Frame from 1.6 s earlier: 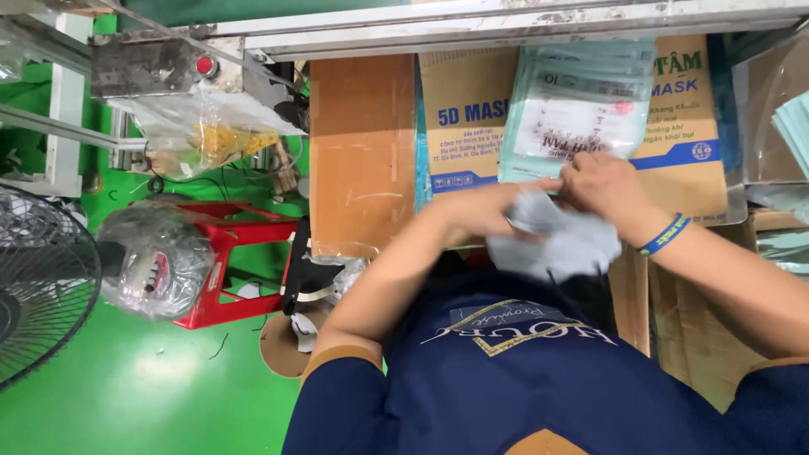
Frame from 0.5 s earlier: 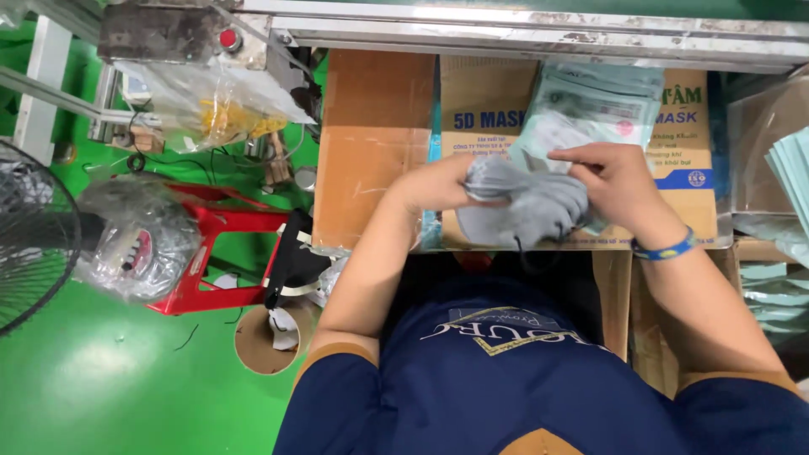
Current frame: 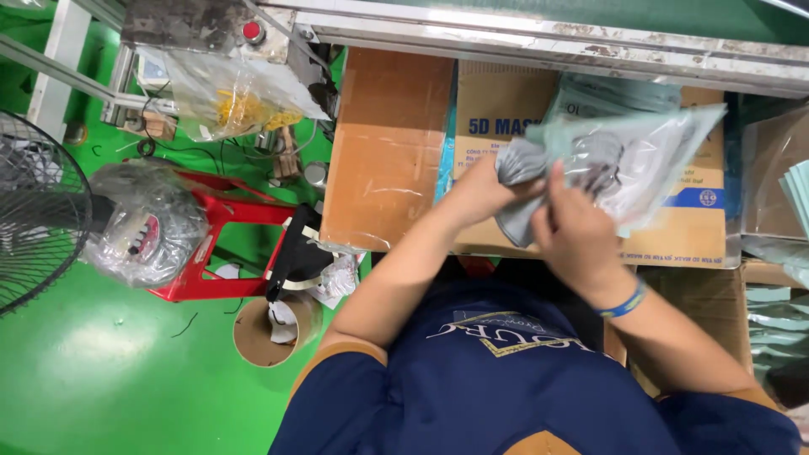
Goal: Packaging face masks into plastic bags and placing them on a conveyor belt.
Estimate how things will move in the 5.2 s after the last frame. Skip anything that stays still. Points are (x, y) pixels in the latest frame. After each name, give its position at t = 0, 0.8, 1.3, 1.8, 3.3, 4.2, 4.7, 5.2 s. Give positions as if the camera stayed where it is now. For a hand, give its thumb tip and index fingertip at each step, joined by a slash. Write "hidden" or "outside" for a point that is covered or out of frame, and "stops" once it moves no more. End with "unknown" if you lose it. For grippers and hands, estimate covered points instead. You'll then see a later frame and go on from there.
stack of grey face masks: (556, 177) (567, 287) (562, 253) outside stops
mint-green printed plastic bag: (632, 164) (570, 279) (561, 248) outside stops
stack of grey face masks: hidden hidden outside outside (421, 187) (487, 145) (464, 201) (566, 274)
mint-green printed plastic bag: (616, 99) (616, 99) (616, 99) (616, 99) (616, 99) (616, 99) (611, 148) (613, 147)
left hand: (538, 188)/(538, 171) (542, 267)/(553, 244) (539, 219)/(541, 206) outside (428, 213)/(410, 158) (427, 237)/(407, 130) (444, 203)/(446, 173) (550, 254)/(551, 245)
right hand: (543, 206)/(554, 160) (580, 260)/(563, 237) (610, 218)/(595, 204) (711, 45)/(753, 2) (442, 204)/(445, 171) (467, 204)/(463, 173) (600, 212)/(599, 196) (595, 191)/(589, 170)

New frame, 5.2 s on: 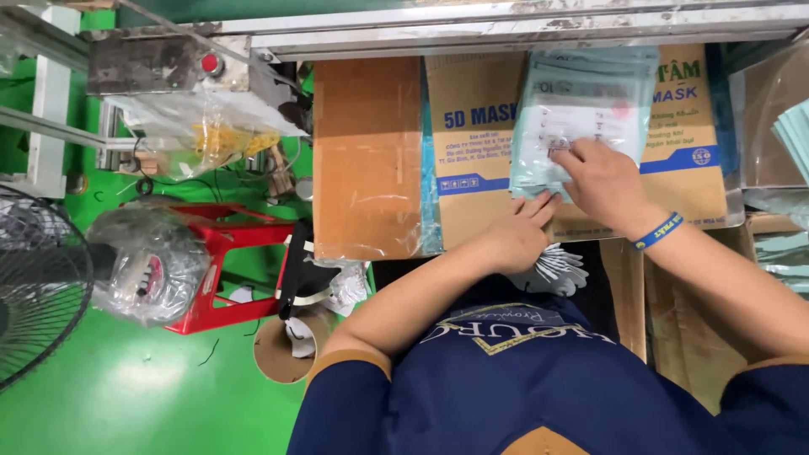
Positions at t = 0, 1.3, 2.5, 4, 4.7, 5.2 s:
stack of grey face masks: (554, 269) (528, 164) (531, 284) (540, 270) (536, 256) outside
mint-green printed plastic bag: (579, 139) (556, 157) (533, 275) (541, 261) (535, 247) outside
left hand: (538, 249)/(539, 239) (508, 198)/(517, 177) (502, 247)/(503, 235) (506, 248)/(490, 233) (500, 224)/(485, 209) outside
right hand: (571, 182)/(562, 162) (500, 226)/(496, 178) (587, 223)/(578, 211) (604, 199)/(596, 198) (605, 194)/(593, 183) outside

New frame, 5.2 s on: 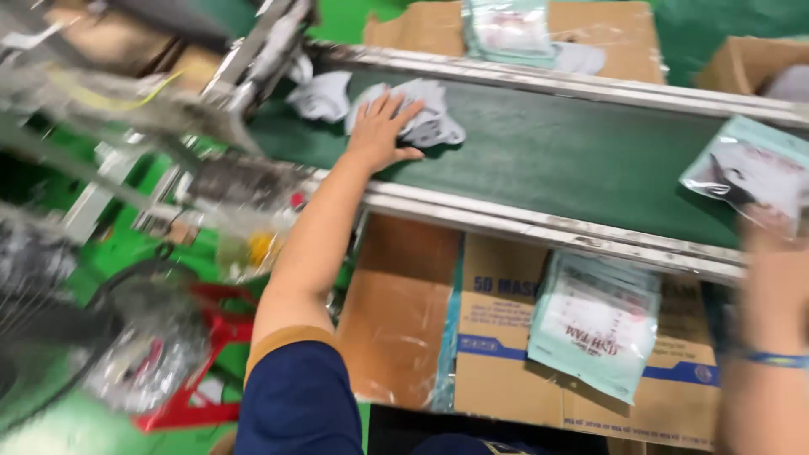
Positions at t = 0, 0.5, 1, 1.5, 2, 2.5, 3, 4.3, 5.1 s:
stack of grey face masks: (415, 114) (505, 204) (434, 316) (424, 334) (425, 360) (453, 323) (428, 303) (529, 349) (550, 416)
mint-green printed plastic bag: (594, 326) (594, 326) (594, 326) (594, 326) (594, 326) (594, 326) (580, 298) (595, 334) (552, 410)
left hand: (417, 152)/(416, 103) (501, 237)/(485, 208) (442, 354)/(443, 305) (433, 355)/(414, 304) (418, 337)/(415, 315) (445, 336)/(430, 294) (416, 323)/(419, 306) (498, 333)/(514, 317) (531, 404)/(531, 390)
right hand: (713, 241)/(751, 206) (464, 296)/(492, 233) (455, 330)/(466, 295) (430, 355)/(433, 308) (450, 359)/(442, 320) (445, 341)/(436, 320) (580, 349)/(576, 331) (582, 334)/(570, 315) (549, 403)/(541, 380)

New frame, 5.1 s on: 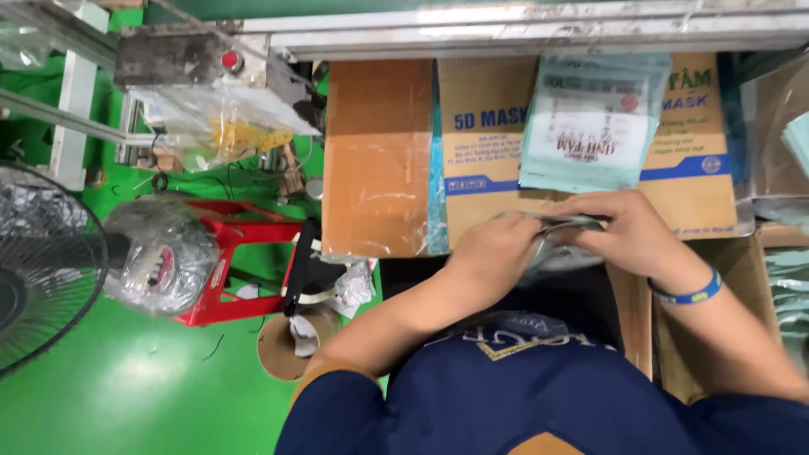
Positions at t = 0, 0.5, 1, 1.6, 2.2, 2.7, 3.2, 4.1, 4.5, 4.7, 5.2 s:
stack of grey face masks: (560, 250) (541, 278) outside outside stops
mint-green printed plastic bag: (562, 246) (550, 273) outside outside stops
stack of grey face masks: hidden hidden outside (472, 7) (432, 164) (428, 197) (473, 162) (570, 246) (556, 213) (526, 185) (538, 135)
mint-green printed plastic bag: (590, 129) (590, 129) (590, 129) (590, 129) (590, 129) (590, 129) (590, 129) (594, 114) (579, 131) (594, 152) (563, 117)
left hand: (542, 248)/(541, 236) (515, 241)/(512, 231) outside outside (437, 211)/(437, 172) (436, 213)/(417, 162) (419, 238)/(407, 144) (563, 251)/(560, 221) (528, 220)/(545, 197) (507, 188)/(519, 162) (504, 177)/(513, 163)
right hand: (561, 244)/(551, 223) (577, 238)/(568, 227) (743, 37)/(748, 14) (463, 108)/(494, 11) (458, 196)/(454, 155) (450, 209)/(433, 168) (462, 205)/(451, 175) (602, 166)/(605, 156) (591, 144)/(571, 142) (587, 158)/(569, 150) (516, 184)/(517, 138)

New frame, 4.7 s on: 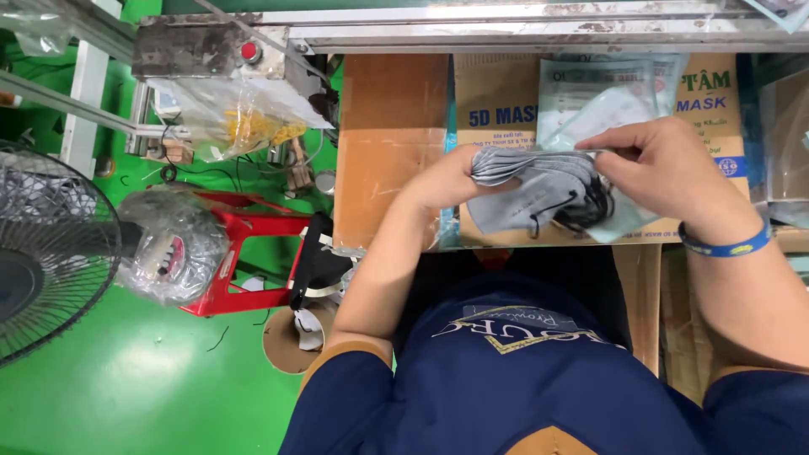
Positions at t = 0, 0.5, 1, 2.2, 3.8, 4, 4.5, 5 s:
stack of grey face masks: (537, 190) (550, 140) (579, 277) outside outside outside hidden hidden
mint-green printed plastic bag: (607, 158) (577, 123) (579, 271) outside outside outside hidden hidden
stack of grey face masks: hidden hidden hidden outside outside (433, 57) (472, 170) (440, 180)
left hand: (517, 191)/(530, 166) (513, 180)/(522, 166) (552, 247)/(548, 226) (545, 208)/(562, 204) outside (431, 73)/(423, 43) (451, 191)/(392, 108) (450, 224)/(425, 145)
right hand: (599, 164)/(581, 155) (527, 188)/(530, 142) (582, 245)/(576, 229) (514, 299)/(497, 290) unknown

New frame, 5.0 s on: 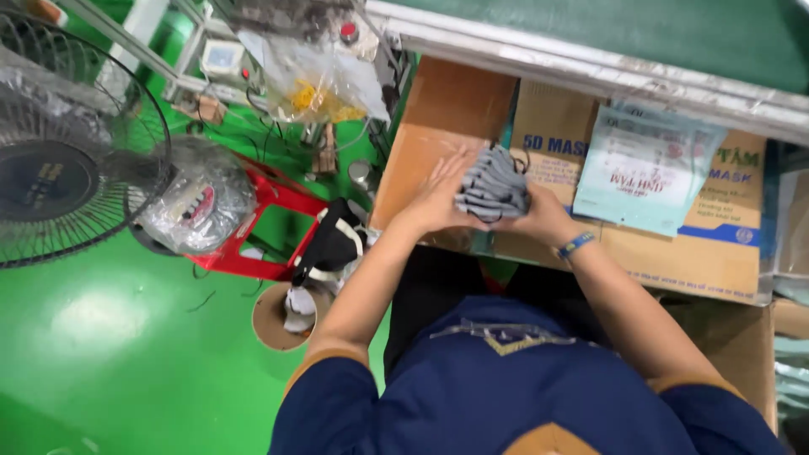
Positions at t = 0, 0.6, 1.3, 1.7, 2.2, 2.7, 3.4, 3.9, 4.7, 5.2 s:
stack of grey face masks: (493, 185) (529, 190) (571, 263) (593, 284) (569, 207) (572, 168) (576, 296) (580, 289) (796, 44) (796, 44)
mint-green printed plastic bag: (642, 173) (642, 173) (638, 169) (637, 165) (633, 177) (601, 161) (575, 291) (582, 280) (791, 41) (791, 41)
left hand: (484, 230)/(481, 150) (495, 229)/(494, 169) (551, 262)/(578, 215) (574, 274)/(582, 261) (562, 214)/(575, 191) (543, 201)/(550, 190) (558, 261)/(562, 239) (560, 265)/(539, 254) (555, 248)/(568, 257) (570, 193)/(563, 196)
right hand: (494, 229)/(500, 185) (524, 211)/(515, 192) (623, 227)/(625, 215) (637, 206)/(636, 196) (628, 196)/(610, 185) (546, 233)/(553, 188) (593, 257)/(587, 248) (633, 252)/(622, 245) (548, 303)/(538, 297) (624, 243)/(605, 248)

